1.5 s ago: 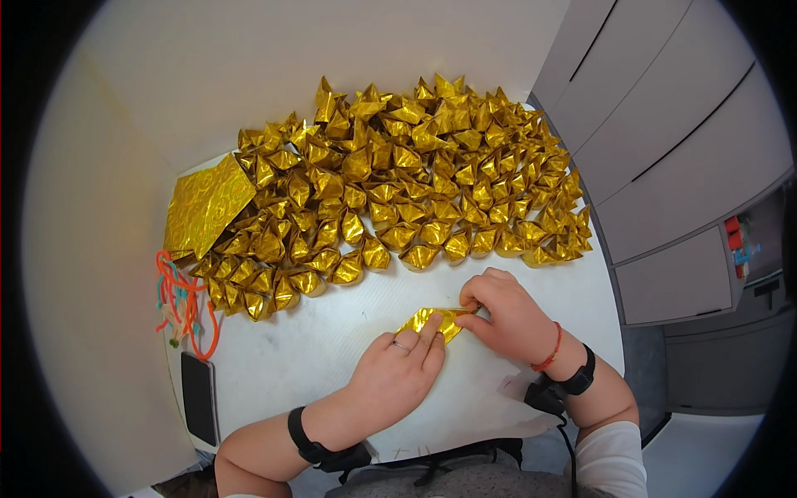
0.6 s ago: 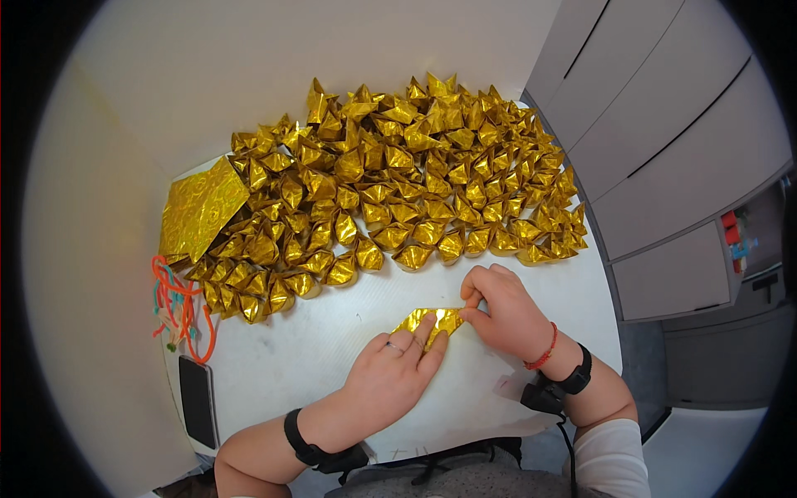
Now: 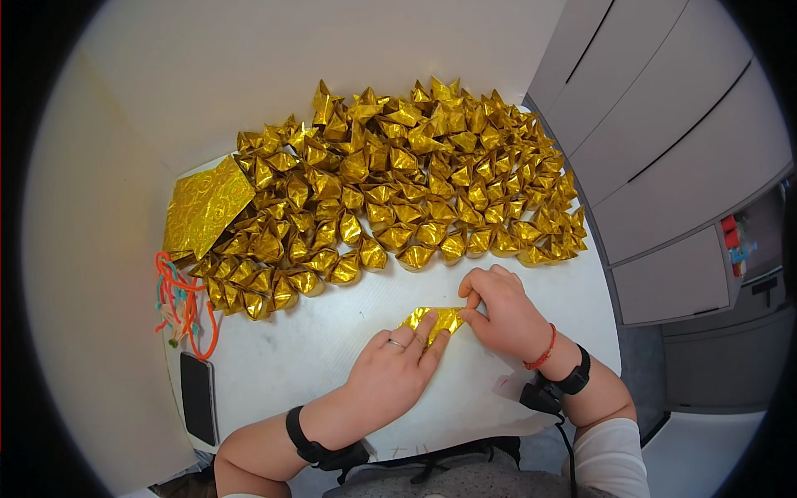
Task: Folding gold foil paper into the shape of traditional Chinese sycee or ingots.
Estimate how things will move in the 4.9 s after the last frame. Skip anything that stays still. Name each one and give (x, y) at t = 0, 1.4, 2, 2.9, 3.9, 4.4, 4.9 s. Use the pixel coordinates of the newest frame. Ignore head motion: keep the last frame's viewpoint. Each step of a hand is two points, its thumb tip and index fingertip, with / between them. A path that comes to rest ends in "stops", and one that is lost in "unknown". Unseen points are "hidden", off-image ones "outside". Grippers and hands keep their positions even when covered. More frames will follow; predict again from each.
left hand: (418, 365)/(442, 331) (420, 365)/(448, 332) (425, 361)/(446, 331) (414, 372)/(419, 348) (412, 332)/(403, 312) (414, 352)/(424, 342) (425, 362)/(425, 357)
right hand: (470, 312)/(468, 299) (479, 305)/(492, 298) (451, 318)/(464, 312) unknown

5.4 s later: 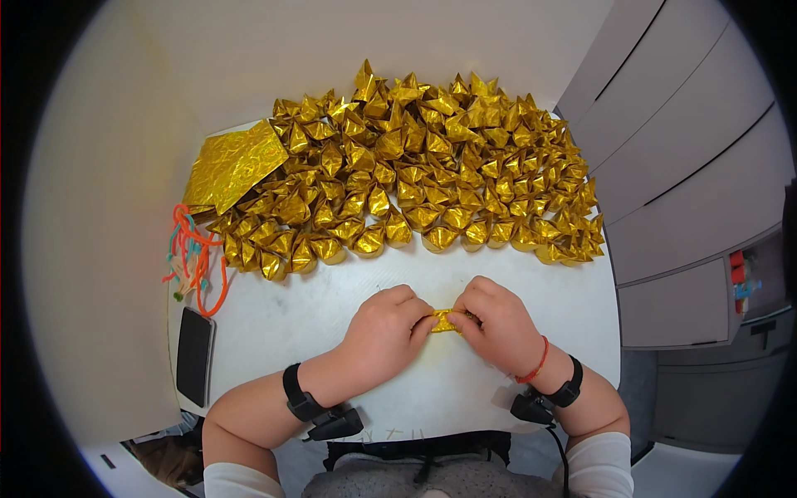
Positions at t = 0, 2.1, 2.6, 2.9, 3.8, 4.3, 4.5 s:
folded gold foil paper: (443, 320) (447, 322) (449, 325) (448, 327) (452, 354) (449, 322) (452, 331)
left hand: (432, 324)/(429, 317) (435, 323)/(428, 310) (436, 325)/(433, 316) (436, 326)/(438, 318) (442, 345)/(445, 327) (444, 317)/(449, 309) (444, 317)/(449, 324)

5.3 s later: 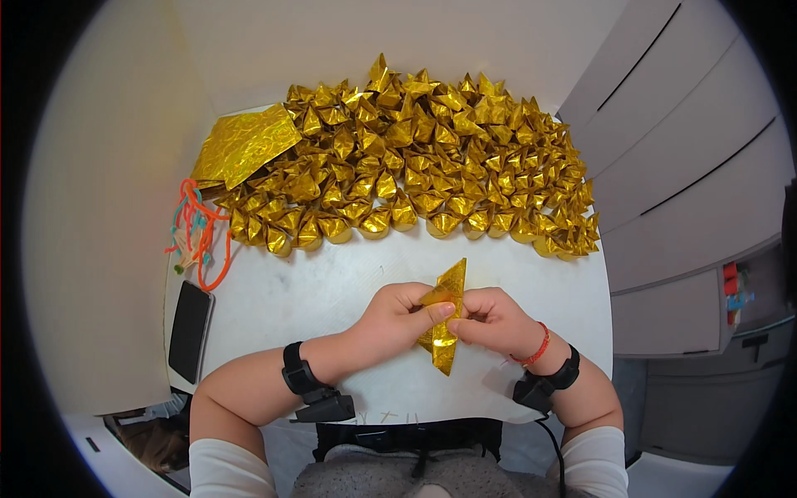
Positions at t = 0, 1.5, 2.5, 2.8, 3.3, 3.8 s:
folded gold foil paper: (446, 319) (461, 287) (434, 315) (431, 313) stops
left hand: (451, 306)/(455, 314) (442, 331)/(424, 323) (424, 333)/(432, 312) (416, 337)/(432, 311) (408, 332)/(429, 312) (407, 332)/(430, 307)
right hand: (448, 327)/(459, 334) (468, 290)/(469, 304) (455, 348)/(458, 341) (447, 341)/(453, 336) (443, 323)/(446, 318) (441, 321)/(443, 313)

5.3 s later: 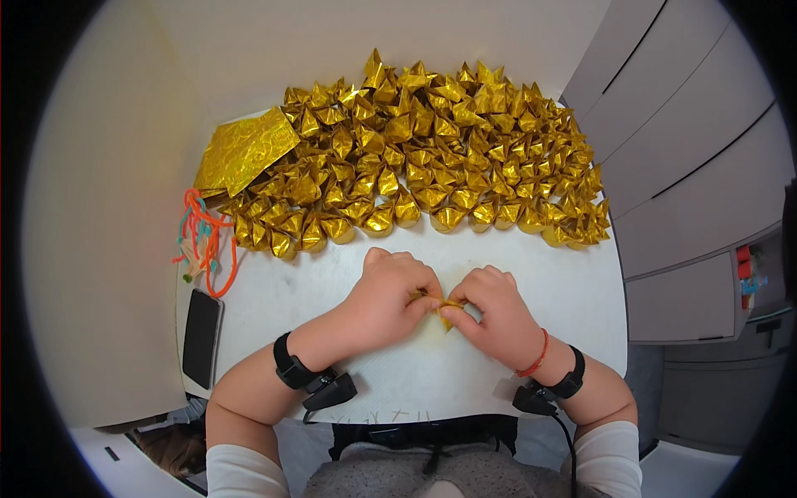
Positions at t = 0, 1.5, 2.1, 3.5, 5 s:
folded gold foil paper: (446, 309) (443, 310) (441, 338) (446, 317) (452, 294)
left hand: (433, 304)/(433, 300) (438, 299)/(437, 296) (450, 322)/(448, 319) (447, 302)/(442, 300) (448, 300)/(448, 302)
right hand: (448, 313)/(457, 305) (464, 298)/(461, 292) (457, 311)/(467, 316) (467, 287)/(483, 291) (469, 298)/(464, 287)

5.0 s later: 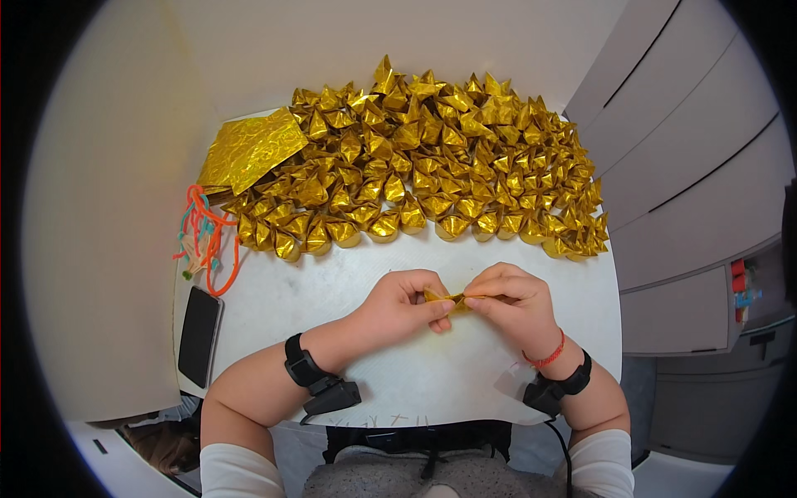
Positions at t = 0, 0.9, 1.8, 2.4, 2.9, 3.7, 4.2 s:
folded gold foil paper: (453, 301) (461, 308) (443, 328) (440, 323) (437, 320) (437, 319) (458, 300)
left hand: (449, 307)/(448, 309) (430, 294)/(443, 281) (430, 337)/(441, 321) (423, 334)/(444, 314) unknown
right hand: (469, 306)/(466, 295) (472, 316)/(467, 302) (464, 343)/(462, 337) (454, 321)/(457, 317) (451, 321)/(455, 312) (449, 317)/(464, 307) (464, 289)/(463, 298)

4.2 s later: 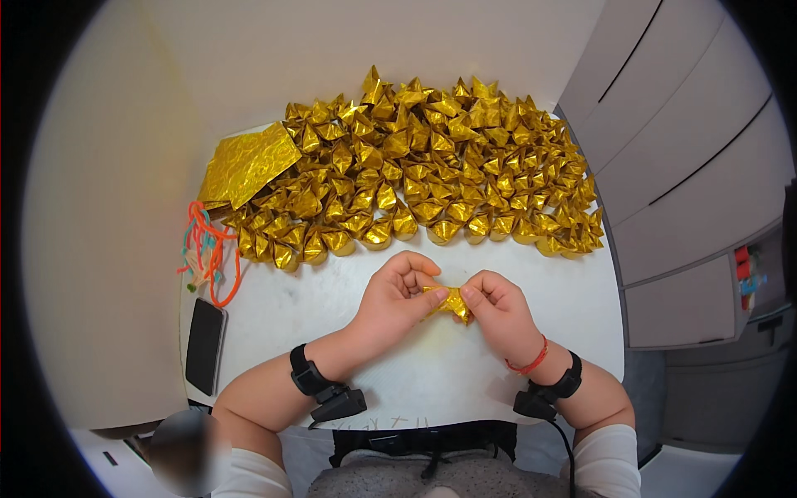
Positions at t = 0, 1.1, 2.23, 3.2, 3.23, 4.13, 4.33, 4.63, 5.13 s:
left hand: (443, 292)/(437, 271) (439, 291)/(439, 294) (436, 285)/(447, 293) (433, 276)/(439, 290) (433, 275)/(440, 289) (438, 287)/(447, 290) (438, 286)/(445, 288) (444, 297)/(448, 292) (451, 310)/(450, 312)
right hand: (459, 291)/(459, 300) (453, 302)/(458, 296) (461, 295)/(460, 293) (461, 303)/(464, 302) (461, 302)/(463, 299) (460, 305)/(466, 275) (460, 301)/(462, 277) (461, 303)/(471, 303) (462, 304)/(468, 308)

